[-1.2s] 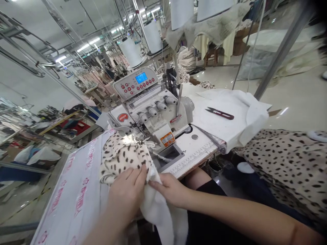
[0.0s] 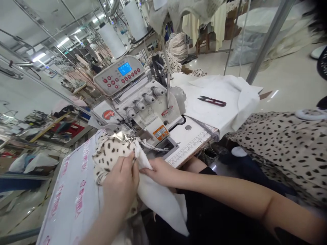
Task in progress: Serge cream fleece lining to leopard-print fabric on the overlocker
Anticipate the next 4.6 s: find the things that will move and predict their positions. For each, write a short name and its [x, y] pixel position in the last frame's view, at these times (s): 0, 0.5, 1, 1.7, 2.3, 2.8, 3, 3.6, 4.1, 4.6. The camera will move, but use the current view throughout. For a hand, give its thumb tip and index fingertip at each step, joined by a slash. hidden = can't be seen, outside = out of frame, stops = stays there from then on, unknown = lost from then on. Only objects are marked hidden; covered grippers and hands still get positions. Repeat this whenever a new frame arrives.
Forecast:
leopard-print fabric: [113, 155] [110, 153] [106, 158] [105, 155] [104, 161] [119, 165] [119, 167] [135, 179] stops
cream fleece lining: [157, 196] [159, 194] [157, 193] [158, 192] [156, 189] [158, 189] [158, 191] [172, 201] [172, 203] hidden
left hand: [134, 160]/[131, 153] [134, 158]/[133, 150] [133, 158]/[136, 150] [134, 154]/[134, 152] [134, 149]/[135, 150] [143, 189]/[128, 182] [125, 204]/[126, 192] [128, 164]/[127, 155] [129, 161]/[126, 151] [127, 156]/[125, 146]
right hand: [141, 170]/[146, 175] [142, 170]/[148, 175] [142, 171]/[149, 177] [141, 167]/[147, 173] [140, 164]/[152, 166] [152, 165]/[149, 156] [153, 167]/[147, 168] [147, 172]/[159, 172] [148, 166]/[157, 169] [143, 166]/[159, 166]

